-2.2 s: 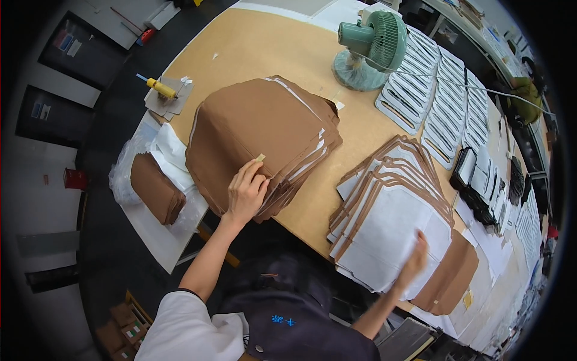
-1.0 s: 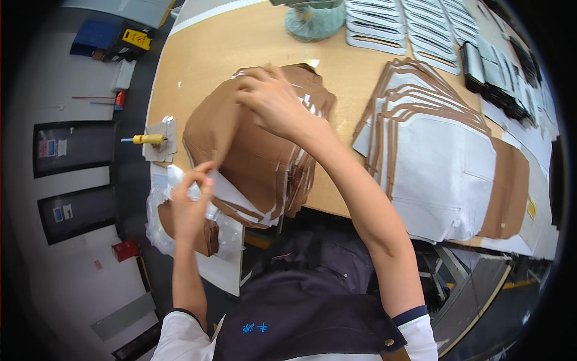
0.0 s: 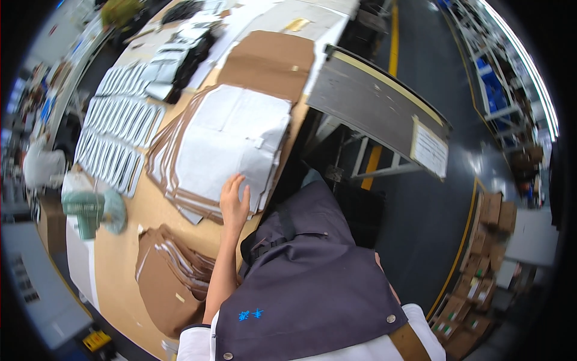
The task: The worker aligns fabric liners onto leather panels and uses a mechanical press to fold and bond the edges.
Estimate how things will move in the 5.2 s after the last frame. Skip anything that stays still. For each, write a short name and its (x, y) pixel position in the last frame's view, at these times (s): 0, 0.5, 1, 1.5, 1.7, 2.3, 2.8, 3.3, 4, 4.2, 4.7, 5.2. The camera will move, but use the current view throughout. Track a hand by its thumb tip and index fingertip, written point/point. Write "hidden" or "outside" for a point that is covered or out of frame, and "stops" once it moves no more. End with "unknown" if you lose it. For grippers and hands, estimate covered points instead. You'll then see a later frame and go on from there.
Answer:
left hand: (246, 187)/(243, 178) (298, 128)/(299, 120) (376, 145)/(382, 115) (374, 142)/(378, 113) (376, 145)/(381, 116) (357, 145)/(363, 121) (356, 153)/(359, 141) (266, 155)/(258, 149) (240, 113)/(225, 110) (276, 156)/(267, 157) (302, 171)/(297, 165) (281, 207)/(278, 200)
right hand: (362, 256)/(359, 257) (341, 230)/(337, 242) (344, 256)/(328, 255) (336, 260)/(320, 268) (331, 248)/(334, 262) (354, 226)/(360, 219) (361, 220)/(364, 212) (363, 186)/(365, 179) (367, 194)/(369, 188) (360, 216)/(362, 211) (342, 160)/(340, 154) (271, 162)/(261, 157)

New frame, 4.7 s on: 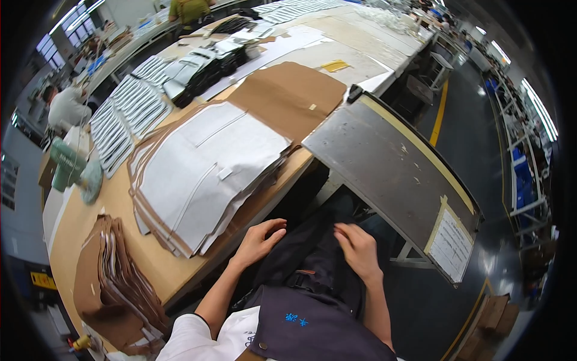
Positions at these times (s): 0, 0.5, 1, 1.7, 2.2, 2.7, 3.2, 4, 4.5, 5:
leather panel with white fabric liner: (212, 167) (209, 174) (205, 170) (334, 19) (405, 202) (399, 204) (400, 204) (398, 203) (394, 203) (394, 203)
left hand: (283, 231)/(283, 222) (235, 262)/(235, 253) (257, 253)/(260, 241) (285, 88)/(323, 88) (369, 161)/(365, 151) (417, 165)/(424, 150) (413, 175)/(421, 159) (415, 159)/(422, 146) (412, 156)/(417, 144) (412, 155)/(416, 144)
right hand: (338, 234)/(338, 227) (244, 204)/(231, 193) (234, 196)/(223, 190) (450, 64)/(447, 56) (448, 243)/(446, 241) (422, 167)/(431, 154) (421, 174)/(428, 160) (429, 177)/(442, 170) (430, 179)/(443, 173) (430, 178)/(445, 175)

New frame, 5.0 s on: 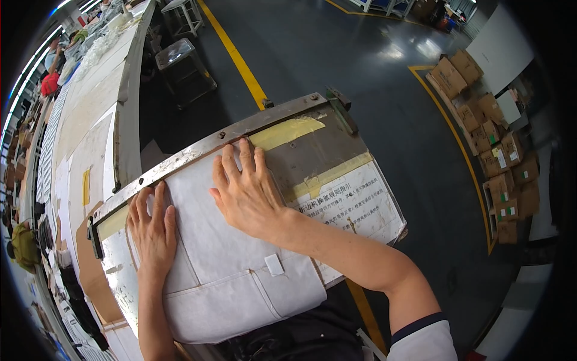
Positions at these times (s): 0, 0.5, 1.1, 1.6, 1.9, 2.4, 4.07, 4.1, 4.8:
leather panel with white fabric liner: (229, 248) (221, 255) (226, 251) (222, 255) (219, 254) (226, 254) (229, 256) (228, 255) (207, 257)
left hand: (169, 209)/(160, 187) (177, 207)/(163, 183) (176, 207)/(159, 191) (180, 212)/(157, 192) (190, 209)/(164, 184) (196, 201)/(168, 178) (186, 214)/(164, 192) (185, 215)/(164, 192) (194, 235)/(163, 205)
right hand: (213, 192)/(220, 157) (222, 186)/(221, 157) (230, 178)/(226, 150) (231, 183)/(226, 154) (229, 184)/(222, 155) (223, 184)/(221, 153) (219, 194)/(222, 157) (219, 194)/(223, 157) (223, 209)/(229, 173)

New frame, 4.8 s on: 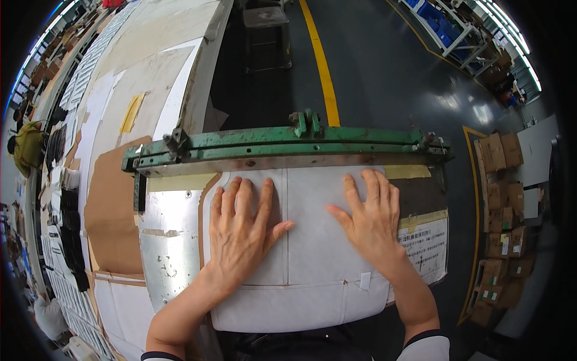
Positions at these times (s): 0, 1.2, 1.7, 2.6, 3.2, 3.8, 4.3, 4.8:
leather panel with white fabric liner: (298, 253) (299, 272) (285, 272) (296, 271) (299, 271) stops
left hand: (288, 224)/(267, 181) (269, 243)/(263, 221) (236, 245)/(233, 221) (250, 234)/(261, 207) (266, 239)/(282, 211) (270, 241)/(290, 213) (269, 241)/(295, 215) (256, 239)/(279, 215)
right hand: (328, 209)/(350, 179) (336, 250)/(356, 220) (273, 221)/(260, 205) (324, 222)/(317, 209) (314, 225)/(304, 214) (329, 222)/(318, 206) (333, 228)/(324, 214) (328, 228)/(318, 218)

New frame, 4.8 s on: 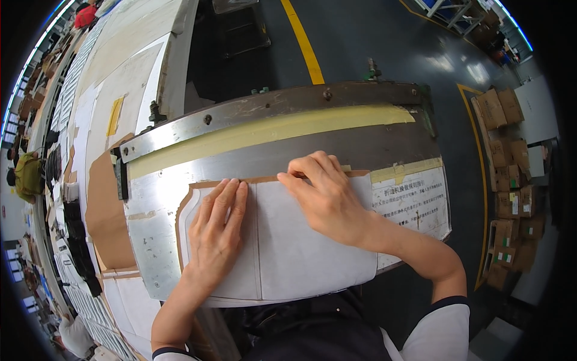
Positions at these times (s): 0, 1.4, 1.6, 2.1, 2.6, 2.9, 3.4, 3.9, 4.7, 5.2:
leather panel with white fabric liner: (278, 242) (289, 240) (287, 242) (277, 243) (264, 242) (243, 260) (258, 213) (305, 203) (289, 223) (288, 218)
left hand: (229, 212)/(245, 182) (235, 205)/(245, 178) (236, 200)/(242, 174) (214, 213)/(218, 193) (207, 291)/(202, 283) (173, 308)/(171, 305) (234, 21)/(265, 13) (271, 168)/(265, 126) (239, 159)/(229, 130) (235, 153)/(230, 129)
right hand: (300, 191)/(287, 180) (370, 185)/(360, 169) (335, 188)/(321, 173) (308, 180)/(291, 165) (227, 186)/(231, 163) (232, 204)/(239, 188) (343, 262)/(331, 254) (362, 266)/(360, 257) (270, 173)/(262, 138) (242, 163)/(247, 122)

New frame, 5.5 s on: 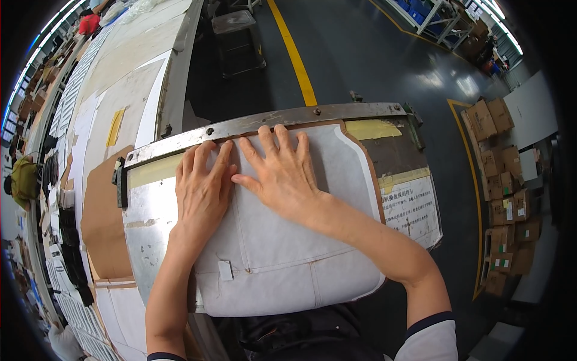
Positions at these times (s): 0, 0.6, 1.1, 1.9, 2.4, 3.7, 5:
leather panel with white fabric liner: (284, 226) (296, 228) (295, 228) (286, 227) (278, 224) (287, 227) (283, 224)
left hand: (230, 170)/(229, 144) (236, 163)/(223, 143) (229, 168)/(216, 145) (242, 178)/(224, 146) (248, 181)/(226, 152) (255, 175)/(228, 145) (247, 192)/(220, 162)
right hand: (236, 178)/(243, 137) (297, 174)/(308, 141) (289, 167)/(300, 133) (289, 176)/(302, 134) (305, 171)/(311, 133) (295, 176)/(304, 134) (296, 187)/(313, 147)

